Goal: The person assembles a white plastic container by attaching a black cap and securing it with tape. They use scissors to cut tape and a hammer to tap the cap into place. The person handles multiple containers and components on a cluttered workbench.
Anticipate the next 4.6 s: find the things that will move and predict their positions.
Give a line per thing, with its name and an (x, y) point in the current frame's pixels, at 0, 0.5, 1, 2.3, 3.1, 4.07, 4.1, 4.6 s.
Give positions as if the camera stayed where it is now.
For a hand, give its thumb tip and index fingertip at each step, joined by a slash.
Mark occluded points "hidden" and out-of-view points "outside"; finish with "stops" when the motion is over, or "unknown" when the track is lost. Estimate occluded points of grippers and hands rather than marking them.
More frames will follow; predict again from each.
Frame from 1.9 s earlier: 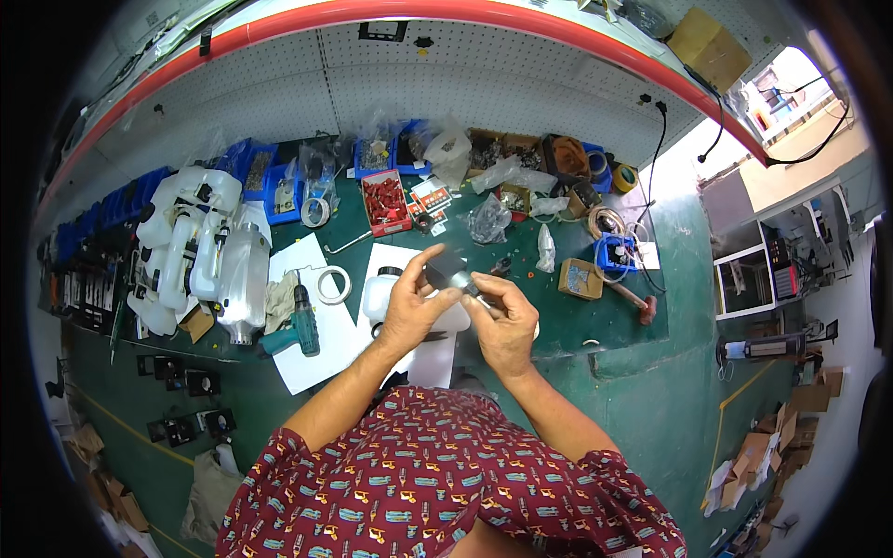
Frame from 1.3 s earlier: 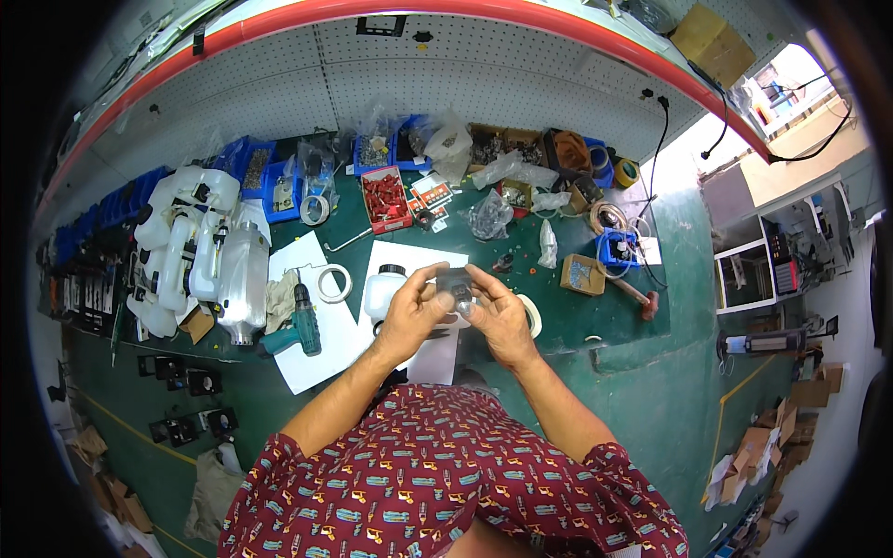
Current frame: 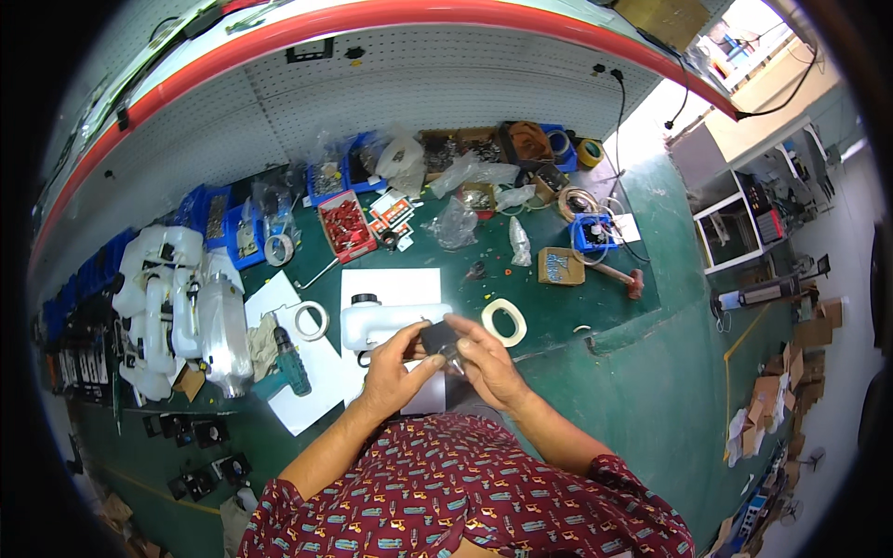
small black pump with nozzle: (440, 339) (492, 336) (540, 322) (535, 313) (541, 314) (555, 304) stops
small clear plastic bag of parts: (515, 197) (515, 197) (521, 193) (544, 210) (560, 234) stops
curved piece of clear tubing: hidden hidden hidden hidden (529, 218) (518, 290) (520, 286) (554, 232)
looped piece of clear tubing: hidden hidden (533, 191) (533, 191) (536, 192) (513, 207) (522, 203) (503, 204)
left hand: (438, 360)/(429, 326) (479, 346)/(475, 323) (506, 236)/(506, 221) (531, 230)/(525, 216) (520, 220)/(521, 213) (478, 263)/(475, 259) (478, 262)/(476, 257) (521, 222)/(517, 214)
right hand: (461, 340)/(445, 323) (489, 343)/(481, 328) (528, 326)/(529, 319) (531, 324)/(539, 302) (533, 322)/(540, 305) (526, 231)/(523, 222) (532, 228)/(529, 220) (559, 254)/(550, 247)

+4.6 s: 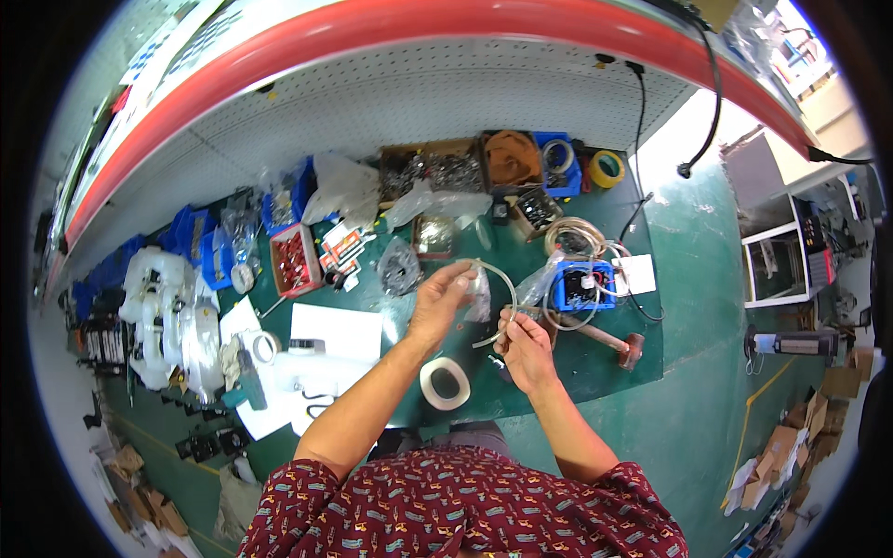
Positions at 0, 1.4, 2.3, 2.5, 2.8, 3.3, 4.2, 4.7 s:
curved piece of clear tubing: (511, 293) (371, 414) (434, 441) (441, 447) (457, 440) (437, 430) stops
small dark torch lighter: (418, 325) (418, 325) (418, 325) (418, 325) (415, 318) (385, 378) stops
left hand: (465, 280)/(468, 264) (363, 412)/(369, 415) (403, 356)/(395, 327) (423, 331)/(418, 296) (425, 326)/(418, 308) (393, 386)/(393, 356) (370, 388)/(376, 363) (374, 388)/(379, 361)
right hand: (511, 324)/(503, 312) (376, 420)/(375, 411) (430, 389)/(427, 389) (452, 392)/(447, 391) (467, 385)/(460, 386) (438, 369)/(427, 369) (427, 379)/(420, 376) (429, 374)/(422, 372)

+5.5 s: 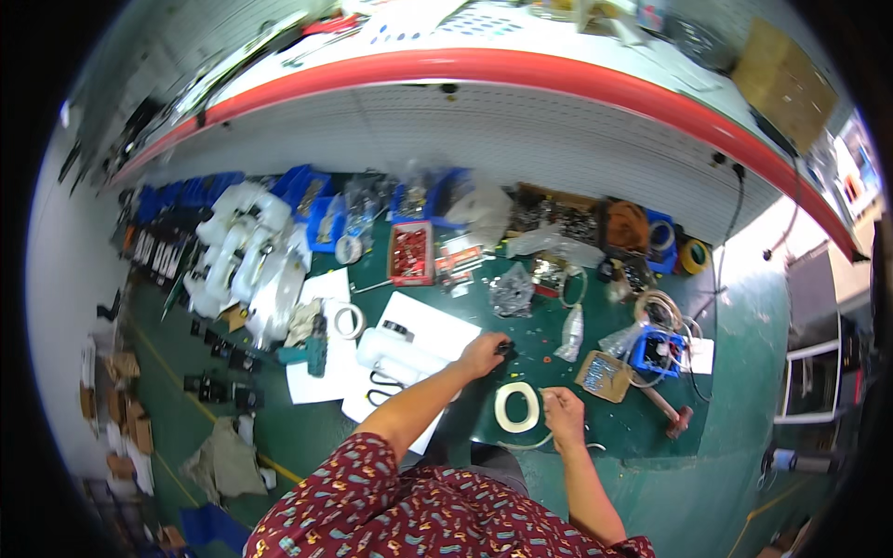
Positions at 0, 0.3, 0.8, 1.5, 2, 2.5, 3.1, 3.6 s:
curved piece of clear tubing: (539, 444) (515, 449) (438, 433) (406, 420) stops
left hand: (499, 360)/(506, 341) (482, 356)/(490, 332) (399, 347)/(395, 320) (397, 339)/(398, 324) stops
right hand: (545, 395)/(541, 395) (517, 400)/(515, 399) (439, 386)/(438, 387) (405, 372)/(403, 373) stops

